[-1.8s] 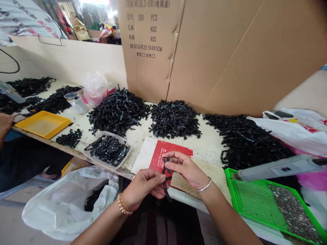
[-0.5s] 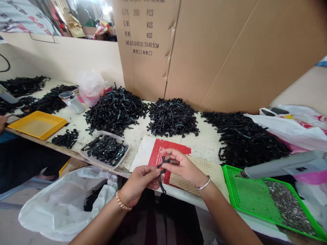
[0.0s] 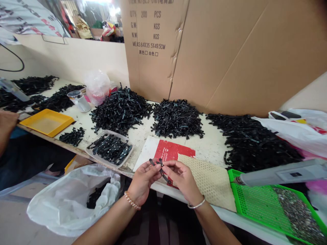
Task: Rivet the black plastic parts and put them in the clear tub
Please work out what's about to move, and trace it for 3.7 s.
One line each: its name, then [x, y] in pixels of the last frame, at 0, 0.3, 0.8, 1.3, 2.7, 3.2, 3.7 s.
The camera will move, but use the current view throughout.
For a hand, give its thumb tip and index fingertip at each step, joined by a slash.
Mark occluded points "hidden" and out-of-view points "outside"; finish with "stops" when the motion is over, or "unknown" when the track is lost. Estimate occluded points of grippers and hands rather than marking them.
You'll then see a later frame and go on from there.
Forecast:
black plastic linkage assembly: [160, 168] [162, 168] [193, 171] [219, 185] stops
grey corded electric screwdriver: [282, 174] [282, 174] [282, 174] outside outside outside outside
left hand: [161, 165]/[155, 161] [163, 169]/[159, 168] [195, 169]/[192, 168] [228, 187]/[221, 184] [224, 187]/[221, 184] stops
right hand: [164, 168]/[163, 166] [167, 174]/[165, 168] [278, 183]/[322, 186] [270, 171]/[273, 165] [274, 198]/[275, 196] stops

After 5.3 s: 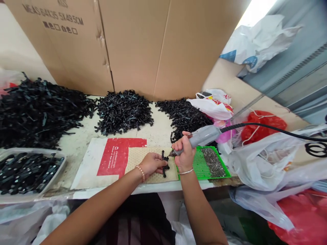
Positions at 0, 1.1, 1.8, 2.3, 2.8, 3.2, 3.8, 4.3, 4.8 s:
grey corded electric screwdriver: [198, 138] [193, 141] [204, 149] [212, 156] [218, 162] [215, 163] [214, 162] stops
right hand: [184, 135]/[184, 134] [178, 140]/[177, 139] unknown

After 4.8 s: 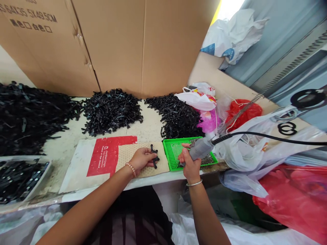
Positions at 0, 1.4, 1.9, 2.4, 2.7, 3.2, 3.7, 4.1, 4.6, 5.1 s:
grey corded electric screwdriver: [198, 150] [186, 140] [185, 140] [185, 141] [183, 141] [176, 139] [204, 148] [204, 149] [203, 150] [195, 137]
right hand: [184, 149]/[185, 146] [171, 139]/[170, 138] [170, 140]/[169, 139] [169, 140]/[169, 139] [168, 141]/[168, 139] [159, 143]/[158, 142] [189, 146]/[189, 144] [189, 148]/[189, 146] [187, 149]/[187, 148] [181, 135]/[179, 133]

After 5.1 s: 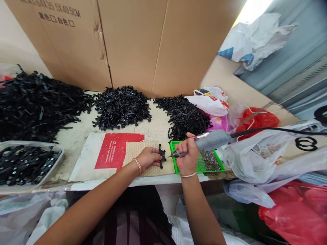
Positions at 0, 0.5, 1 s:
grey corded electric screwdriver: [207, 142] [193, 137] [193, 138]
right hand: [192, 138]/[189, 136] [179, 135]/[178, 134] [177, 135]/[177, 134]

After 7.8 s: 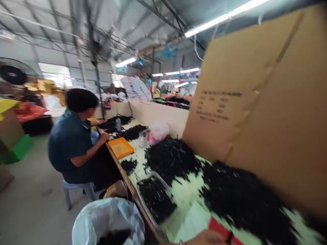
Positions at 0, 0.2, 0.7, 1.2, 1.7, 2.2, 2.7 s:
black plastic strip: [230, 238] outside outside outside outside outside outside

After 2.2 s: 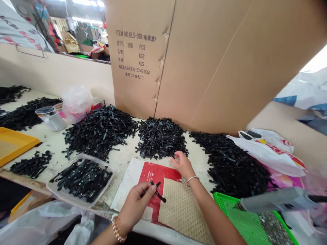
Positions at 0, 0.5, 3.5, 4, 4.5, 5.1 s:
black plastic strip: [155, 188] [152, 180] [173, 204] [175, 204] [178, 204] [175, 210]
black plastic strip with round end: [160, 196] [159, 189] [171, 232] [172, 231] [173, 229] [172, 233]
short black plastic piece: hidden [173, 168] [175, 189] [177, 189] [179, 189] [177, 193]
left hand: [158, 186]/[155, 197] [154, 180]/[155, 188] [180, 220]/[174, 232] [117, 137]/[130, 154] [178, 211]/[172, 217] [181, 216]/[175, 220]
right hand: [173, 158]/[174, 155] [174, 172]/[173, 173] [178, 201]/[174, 187] unknown

